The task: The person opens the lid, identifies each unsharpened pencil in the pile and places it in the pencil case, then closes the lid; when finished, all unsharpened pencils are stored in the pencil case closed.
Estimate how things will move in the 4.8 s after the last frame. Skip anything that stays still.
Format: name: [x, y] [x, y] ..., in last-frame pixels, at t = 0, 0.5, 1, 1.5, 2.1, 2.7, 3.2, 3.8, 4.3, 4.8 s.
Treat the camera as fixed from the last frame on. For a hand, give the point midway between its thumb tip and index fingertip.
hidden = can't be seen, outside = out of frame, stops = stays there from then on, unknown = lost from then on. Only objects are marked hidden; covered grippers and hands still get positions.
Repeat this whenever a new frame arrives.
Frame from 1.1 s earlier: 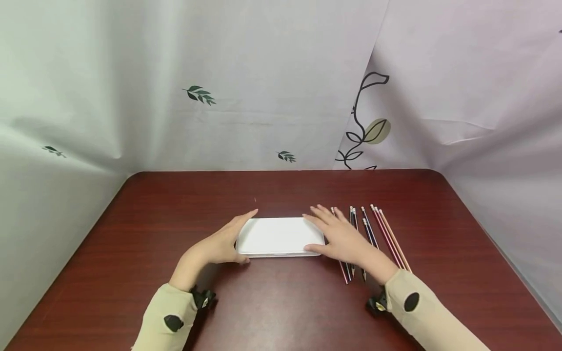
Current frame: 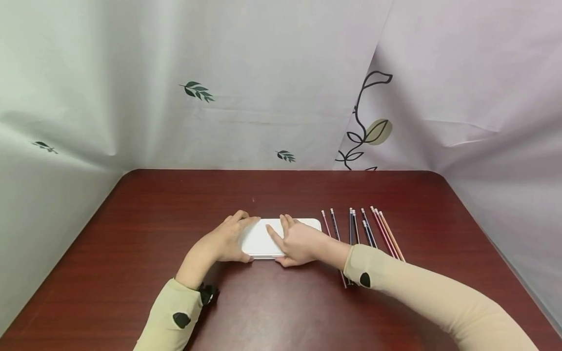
red pencil: [334, 249] [334, 249] [334, 249] [334, 249] [334, 249] [334, 249] [334, 249] [332, 250] [331, 237] [308, 193]
left hand: [251, 242] [251, 241] [249, 239] [237, 230] [233, 228] [238, 242] stops
right hand: [266, 246] [264, 253] [269, 254] [284, 225] [287, 189] [295, 181] [323, 216] [326, 246] [327, 232] [308, 200]

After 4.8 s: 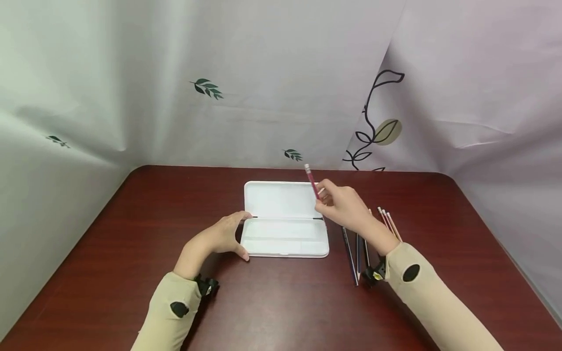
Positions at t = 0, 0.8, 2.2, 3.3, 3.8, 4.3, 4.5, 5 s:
red pencil: [316, 192] [284, 231] [285, 236] stops
dark blue pencil: [349, 247] [349, 247] [349, 247] [345, 244] [343, 218] [317, 204] [312, 205] [287, 223]
right hand: [315, 200] [285, 234] [317, 228] [340, 239] [339, 212] [313, 205] [308, 210] [290, 229]

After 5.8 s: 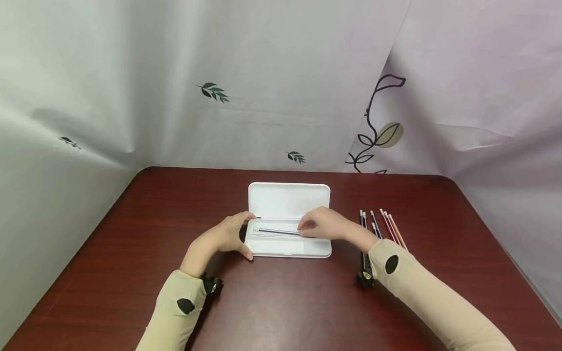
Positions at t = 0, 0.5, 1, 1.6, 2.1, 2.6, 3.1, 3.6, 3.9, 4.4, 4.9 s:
dark blue pencil: [385, 246] [385, 246] [385, 246] [385, 246] [384, 242] [374, 212] [330, 186] [305, 210] [293, 222] [291, 230] [290, 232]
right hand: [297, 234] [335, 228] [375, 235] [383, 240] [379, 242] [373, 211] [329, 188] [301, 212] [292, 226] [289, 232] [293, 233]

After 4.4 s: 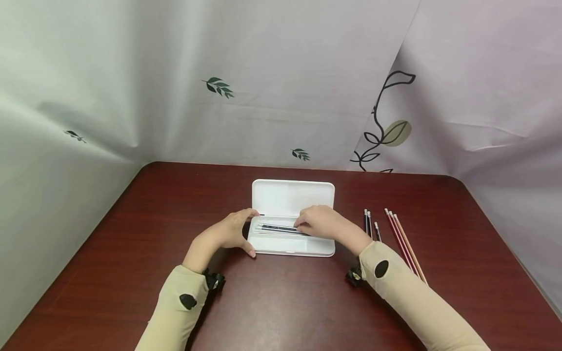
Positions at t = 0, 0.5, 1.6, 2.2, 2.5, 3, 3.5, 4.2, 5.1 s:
red pencil: [403, 247] [403, 247] [403, 247] [401, 247] [399, 248] [396, 250] [393, 239] [348, 191] [296, 217]
right hand: [293, 230] [296, 231] [384, 245] [400, 256] [397, 252] [394, 256] [392, 244] [340, 205] [308, 225]

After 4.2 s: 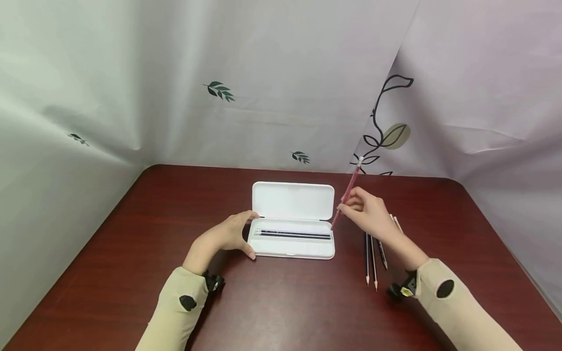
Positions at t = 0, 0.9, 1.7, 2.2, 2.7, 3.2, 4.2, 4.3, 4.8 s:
red pencil: [347, 193] [295, 219] [292, 228] stops
red pencil: [407, 253] [407, 253] [407, 253] [407, 253] [407, 253] [407, 253] [405, 254] [406, 254] [394, 233]
tan wooden pencil: [412, 256] [412, 256] [412, 256] [412, 256] [412, 256] [412, 256] [442, 256] [446, 256] [466, 255]
right hand: [339, 207] [308, 227] [308, 230] [328, 226] [375, 238] [402, 253] [404, 256] [404, 257] [392, 236]

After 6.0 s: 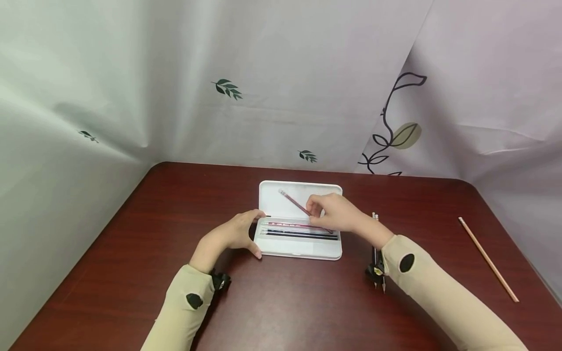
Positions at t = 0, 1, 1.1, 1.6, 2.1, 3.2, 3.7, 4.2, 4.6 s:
red pencil: [306, 211] [299, 226] stops
tan wooden pencil: [488, 259] [488, 259] [488, 259] [488, 259] [488, 259] [488, 259] [481, 246] [474, 233] [424, 199]
right hand: [307, 218] [309, 233] [312, 233] [342, 228] [417, 236] [503, 275] unknown

